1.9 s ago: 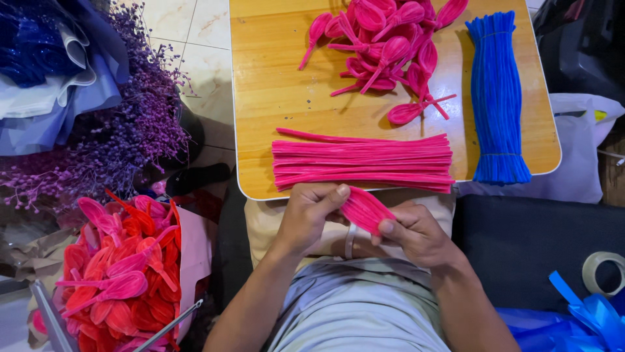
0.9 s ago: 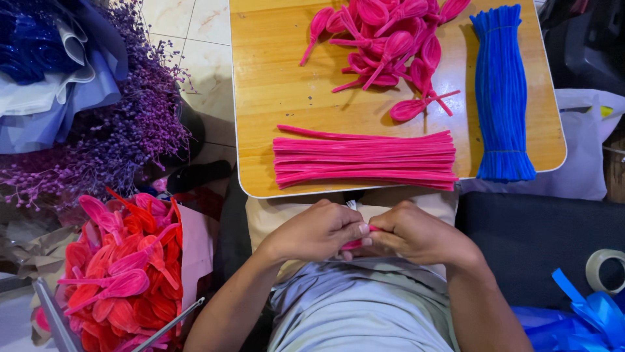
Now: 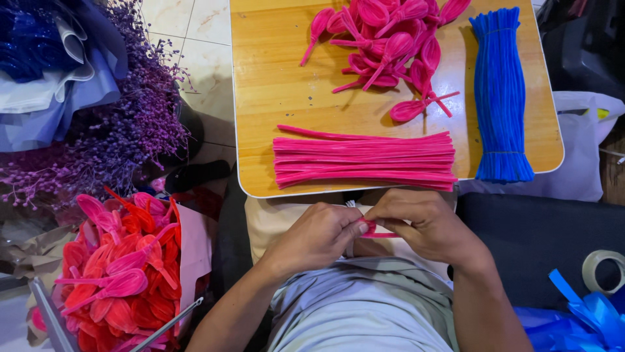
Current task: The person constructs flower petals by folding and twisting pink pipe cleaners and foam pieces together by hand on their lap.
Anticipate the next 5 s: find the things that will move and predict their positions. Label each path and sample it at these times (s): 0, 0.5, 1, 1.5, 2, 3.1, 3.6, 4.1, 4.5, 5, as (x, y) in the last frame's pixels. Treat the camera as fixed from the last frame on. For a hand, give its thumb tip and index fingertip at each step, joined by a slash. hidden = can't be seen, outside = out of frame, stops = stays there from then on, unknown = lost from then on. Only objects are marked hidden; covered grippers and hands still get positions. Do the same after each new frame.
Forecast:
pink pipe cleaner petal: (368, 228) (355, 220) (352, 214) (357, 214) (361, 215) (376, 225) (369, 217) (364, 219) (374, 202) (366, 212)
left hand: (367, 224)/(356, 237) (363, 219)/(363, 228) (361, 214)/(362, 221) (360, 215)/(364, 222) (357, 216)/(357, 225) (375, 231)/(376, 230) (365, 216)/(365, 216) (363, 222)/(370, 216) (360, 206)/(369, 199) (363, 218)/(367, 210)
right hand: (371, 221)/(366, 226) (371, 224)/(373, 231) (366, 221)/(366, 221) (365, 215)/(365, 220) (404, 198)/(404, 206) (373, 198)/(374, 205) (376, 226)/(383, 231) (371, 217)/(375, 230) (377, 206)/(386, 221) (372, 212)/(370, 212)

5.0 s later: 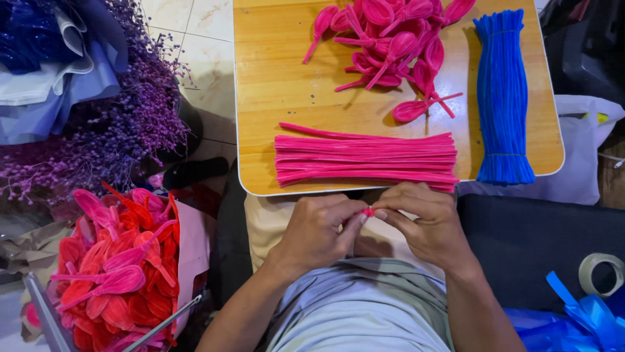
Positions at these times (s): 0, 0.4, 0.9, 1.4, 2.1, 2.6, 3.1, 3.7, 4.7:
pink pipe cleaner petal: (367, 212) (359, 216) (362, 222) (364, 220) (351, 194) (358, 206) (359, 208) (355, 203) (362, 192)
left hand: (365, 218)/(369, 210) (364, 219)/(369, 213) (366, 225)/(368, 222) (368, 222)/(367, 219) (362, 206)/(341, 160) (362, 214)/(369, 202) (367, 206)/(365, 205) (370, 196)/(355, 215) (365, 193)/(368, 197)
right hand: (373, 212)/(372, 212) (373, 213)/(371, 205) (373, 221)/(370, 228) (373, 223)/(371, 225) (368, 217)/(365, 236) (351, 220)/(346, 230) (354, 226)/(350, 235) (351, 212)/(354, 238) (362, 207)/(358, 225)

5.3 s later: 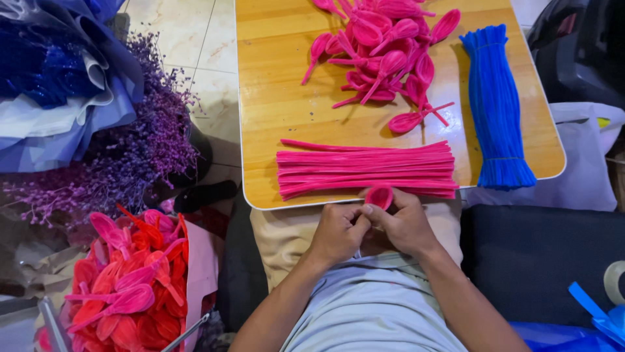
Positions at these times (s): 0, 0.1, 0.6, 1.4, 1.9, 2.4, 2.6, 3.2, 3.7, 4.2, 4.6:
pink pipe cleaner petal: (379, 198) (381, 202) (374, 212) (381, 208) (384, 212) (386, 216) (386, 219) (385, 223) (380, 215) (382, 206) (371, 210)
left hand: (373, 211)/(370, 231) (374, 218)/(363, 239) (368, 227)/(365, 255) (369, 224)/(364, 250) (373, 231)/(370, 255) (376, 214)/(377, 232) (384, 215)/(382, 237) (383, 214)/(378, 243) (378, 226)/(368, 246) (373, 224)/(369, 245) (370, 227)/(364, 251)
right hand: (362, 204)/(366, 206) (362, 208)/(367, 214) (380, 190)/(379, 224) (371, 196)/(362, 198) (375, 187)/(369, 215) (383, 201)/(356, 200) (385, 204)/(362, 214) (382, 196)/(369, 209) (380, 192)/(367, 205) (362, 206)/(361, 210) (373, 195)/(375, 222)

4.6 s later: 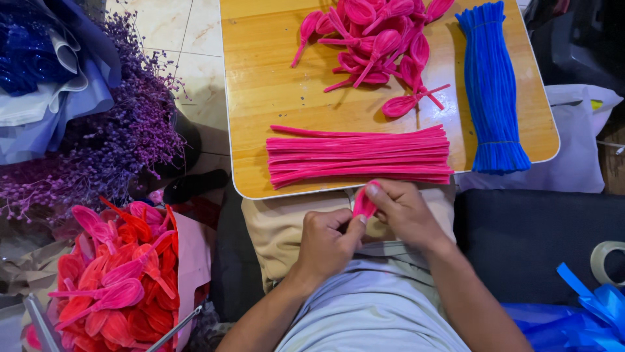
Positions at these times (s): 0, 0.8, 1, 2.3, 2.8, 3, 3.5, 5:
pink pipe cleaner petal: (365, 201) (367, 92) stops
pink pipe cleaner: hidden hidden (360, 172) (366, 192) (353, 203) (351, 204) (348, 200) (355, 202)
left hand: (364, 216)/(359, 241) (355, 204)/(357, 218) (356, 204)/(357, 218) (281, 171)/(290, 166) (346, 190)/(348, 186) (348, 190)/(350, 185) (341, 188)/(346, 193) (364, 210)/(351, 224)
right hand: (367, 184)/(369, 211) (382, 161)/(382, 148) (368, 177)/(367, 171) (407, 216)/(396, 203) (355, 201)/(355, 188) (350, 206)/(349, 196) (365, 195)/(347, 191) (362, 199)/(353, 189)

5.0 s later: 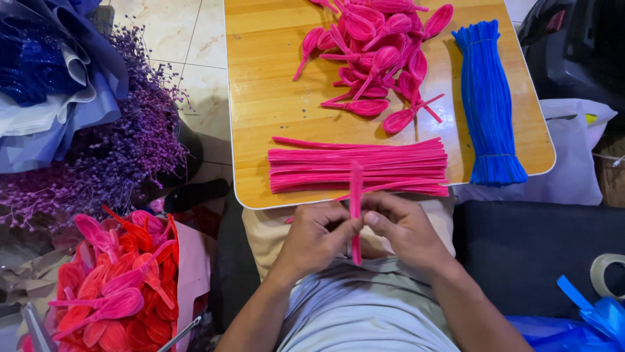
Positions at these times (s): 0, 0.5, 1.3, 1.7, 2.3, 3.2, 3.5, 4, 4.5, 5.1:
pink pipe cleaner: (355, 213) (362, 223) (352, 224) (352, 223) (346, 218) (324, 234) (314, 234) (298, 235) (338, 251) (336, 253)
pink pipe cleaner: (369, 190) (369, 190) (369, 190) (369, 190) (369, 190) (376, 175) (339, 208) (394, 209) (358, 224) (357, 222)
left hand: (364, 221)/(352, 235) (365, 231)/(364, 237) (341, 199)/(346, 205) (347, 201)/(348, 202) (339, 197)/(350, 205) (311, 199)/(323, 198) (319, 190)/(331, 186) (295, 176)/(308, 182) (353, 201)/(355, 199) (351, 200)/(356, 203)
right hand: (362, 211)/(354, 200) (368, 206)/(367, 206) (352, 217)/(350, 223) (353, 217)/(339, 217) (348, 226)/(342, 237) (398, 172)/(396, 171) (361, 224)/(356, 225) (431, 215)/(417, 199) (361, 217)/(364, 204) (370, 212)/(361, 211)

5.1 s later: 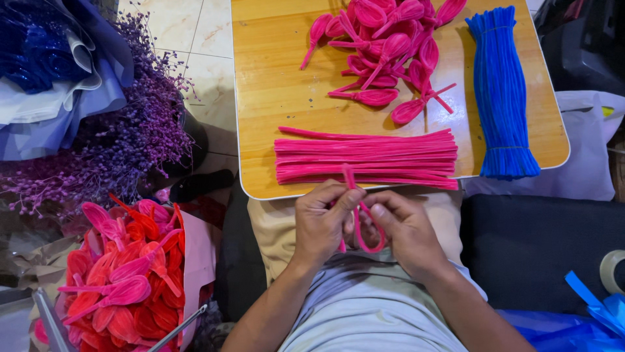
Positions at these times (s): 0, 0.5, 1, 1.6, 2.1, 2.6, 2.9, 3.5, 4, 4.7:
pink pipe cleaner: (342, 244) (330, 235) (334, 243) (341, 217) (338, 242) (331, 234) (330, 214) (353, 209) (348, 206) (361, 206)
pink pipe cleaner: (363, 213) (339, 193) (343, 183) (371, 203) (353, 207) (358, 189) (357, 197) (365, 204) (402, 187) (369, 206)
left hand: (357, 191)/(362, 194) (327, 177)/(337, 180) (356, 188)/(359, 195) (371, 205)/(370, 217) (339, 183)/(347, 192) (328, 177)/(339, 169) (327, 200)/(323, 171) (345, 196)/(343, 173) (338, 190)/(342, 180) (363, 198)/(355, 180)
right hand: (377, 203)/(367, 202) (373, 216)/(356, 218) (372, 221)/(360, 215) (384, 188)/(381, 190) (356, 208)/(355, 212) (367, 199)/(359, 204) (362, 206)/(358, 206) (361, 206)/(358, 214) (410, 196)/(402, 198) (369, 205)/(366, 211)

